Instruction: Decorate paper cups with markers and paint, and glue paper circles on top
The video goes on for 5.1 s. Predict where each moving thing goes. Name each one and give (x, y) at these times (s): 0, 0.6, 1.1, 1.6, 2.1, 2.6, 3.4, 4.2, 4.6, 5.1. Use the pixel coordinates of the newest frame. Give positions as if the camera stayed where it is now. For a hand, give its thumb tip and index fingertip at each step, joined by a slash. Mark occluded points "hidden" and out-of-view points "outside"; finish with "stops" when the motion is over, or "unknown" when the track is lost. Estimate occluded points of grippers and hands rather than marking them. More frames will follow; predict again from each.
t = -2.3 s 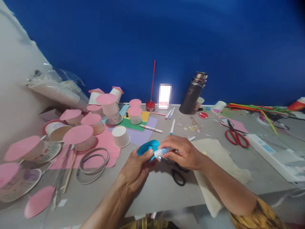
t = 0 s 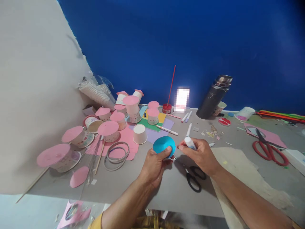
blue paper circle cone: (164, 146) (172, 152) (174, 153) (174, 152) (174, 152) (174, 152) (175, 156) (179, 159) (178, 158) (179, 156)
white glue stick: (190, 143) (195, 155) (193, 146) (190, 142) (190, 142) (190, 143) (189, 143) (192, 141) (189, 141) (191, 139)
left hand: (174, 147)/(171, 150) (177, 155)/(177, 164) (182, 151)/(176, 156) (179, 149)/(173, 155) (178, 149)/(173, 156) (178, 150)/(173, 154) (176, 142)/(172, 153) (176, 148)/(176, 154) (180, 156)/(179, 161) (182, 154)/(179, 159)
right hand: (179, 146)/(181, 151) (186, 155)/(180, 154) (181, 151)/(183, 153) (180, 151)/(185, 154) (181, 151)/(186, 154) (181, 150)/(187, 154) (179, 152)/(186, 155) (183, 149)/(189, 153) (183, 149)/(186, 152) (184, 146)/(185, 149)

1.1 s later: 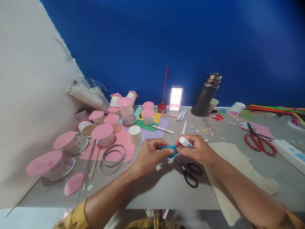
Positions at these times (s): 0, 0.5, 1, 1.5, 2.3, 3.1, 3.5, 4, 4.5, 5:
blue paper circle cone: (169, 151) (169, 150) (170, 150) (169, 150) (170, 154) (174, 157) (174, 156) (174, 154) (174, 156) (177, 153)
left hand: (176, 149)/(171, 154) (173, 147)/(169, 154) (173, 147)/(168, 154) (173, 148)/(169, 152) (170, 141)/(168, 152) (170, 146)/(171, 152) (175, 153)/(175, 159) (177, 152)/(175, 157) (181, 159)/(179, 161) (174, 145)/(171, 152)

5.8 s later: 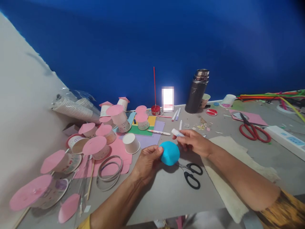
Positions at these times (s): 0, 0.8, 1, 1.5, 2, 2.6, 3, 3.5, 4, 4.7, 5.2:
blue paper circle cone: (169, 153) (164, 146) (163, 150) (168, 151) (173, 138) (172, 131) (165, 129) (165, 144) (166, 143) (165, 142) (163, 141)
white glue stick: (178, 134) (220, 116) (219, 117) (219, 117) (219, 117) (219, 117) (219, 117) (219, 117) (192, 118) (168, 137) (169, 138)
left hand: (165, 148)/(163, 156) (158, 145)/(160, 142) (160, 147)/(161, 143) (164, 148)/(161, 145) (156, 147)/(147, 135) (145, 146)/(134, 128) (158, 125)/(164, 126) (161, 130)/(167, 131) (156, 130)/(167, 131) (152, 127)/(166, 131) (152, 127)/(165, 131)
right hand: (175, 139)/(173, 141) (212, 119)/(215, 120) (216, 111)/(230, 108) (173, 151)/(174, 152) (179, 137)/(181, 140) (175, 132)/(179, 134) (168, 139)/(169, 139) (226, 109)/(230, 106) (190, 121)/(190, 118) (168, 137)/(168, 136) (168, 138)/(170, 140)

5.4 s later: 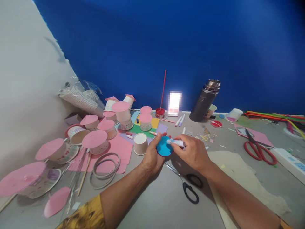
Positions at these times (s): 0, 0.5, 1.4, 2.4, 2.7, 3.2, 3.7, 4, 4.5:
white glue stick: (176, 142) (174, 147) (180, 138) (174, 147) (177, 146) (174, 147) (175, 151) (177, 149) (174, 150)
left hand: (159, 131)/(165, 134) (170, 139)/(166, 133) (169, 150)/(166, 134) (167, 155)/(166, 134) (167, 155)/(165, 134) (163, 136)/(168, 137) (164, 135)/(171, 138) (170, 144)/(171, 138) (167, 144)/(170, 138)
right hand: (173, 142)/(174, 141) (172, 145)/(174, 147) (177, 139)/(178, 140) (171, 150)/(171, 148) (175, 148)/(174, 145) (171, 149)/(171, 147) (173, 153)/(175, 154) (175, 152)/(176, 152) (172, 151)/(171, 151)

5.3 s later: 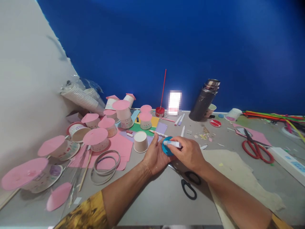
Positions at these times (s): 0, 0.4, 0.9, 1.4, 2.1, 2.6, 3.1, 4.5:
blue paper circle cone: (167, 146) (168, 146) (168, 143) (169, 146) (169, 146) (172, 143) (174, 156) (173, 154)
white glue stick: (173, 144) (172, 146) (173, 146) (179, 140) (200, 120) (196, 125) (195, 125) (171, 122)
plain white paper cup: (141, 141) (141, 141) (141, 141) (141, 141) (141, 141) (141, 141) (141, 141) (153, 138)
left hand: (158, 132)/(172, 137) (156, 131)/(172, 135) (161, 131)/(170, 136) (168, 144)/(170, 139) (166, 139)/(169, 139) (159, 130)/(171, 135) (178, 147)/(173, 136) (152, 136)/(159, 133)
right hand: (169, 144)/(169, 142) (168, 147)/(166, 147) (170, 147)/(169, 147) (175, 140)/(176, 140) (195, 122)/(197, 122) (201, 127)/(201, 120) (199, 129)/(198, 122) (169, 120)/(170, 122)

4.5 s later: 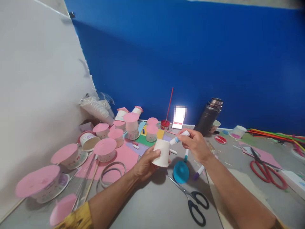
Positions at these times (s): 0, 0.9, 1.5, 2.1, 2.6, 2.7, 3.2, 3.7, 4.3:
white glue stick: (179, 138) (181, 143) (182, 143) (179, 144) (180, 146) (179, 146) (182, 144) (186, 130) (179, 136)
plain white paper cup: (162, 153) (169, 163) (165, 159) (169, 165) (165, 161) (165, 163) (167, 162) (160, 150) (158, 151)
left hand: (162, 151)/(167, 148) (173, 173)/(171, 158) (171, 164)/(168, 151) (175, 177)/(173, 162) (172, 164)/(168, 155) (172, 167)/(170, 158) (175, 168)/(171, 157) (167, 157)/(162, 146) (163, 157)/(160, 146)
right hand: (178, 136)/(178, 137) (180, 142)/(181, 146) (179, 140)/(182, 144) (177, 144)/(178, 147) (177, 144)/(179, 148) (176, 145)/(178, 149) (180, 142)/(182, 146) (186, 132)/(186, 130) (180, 138)/(179, 138)

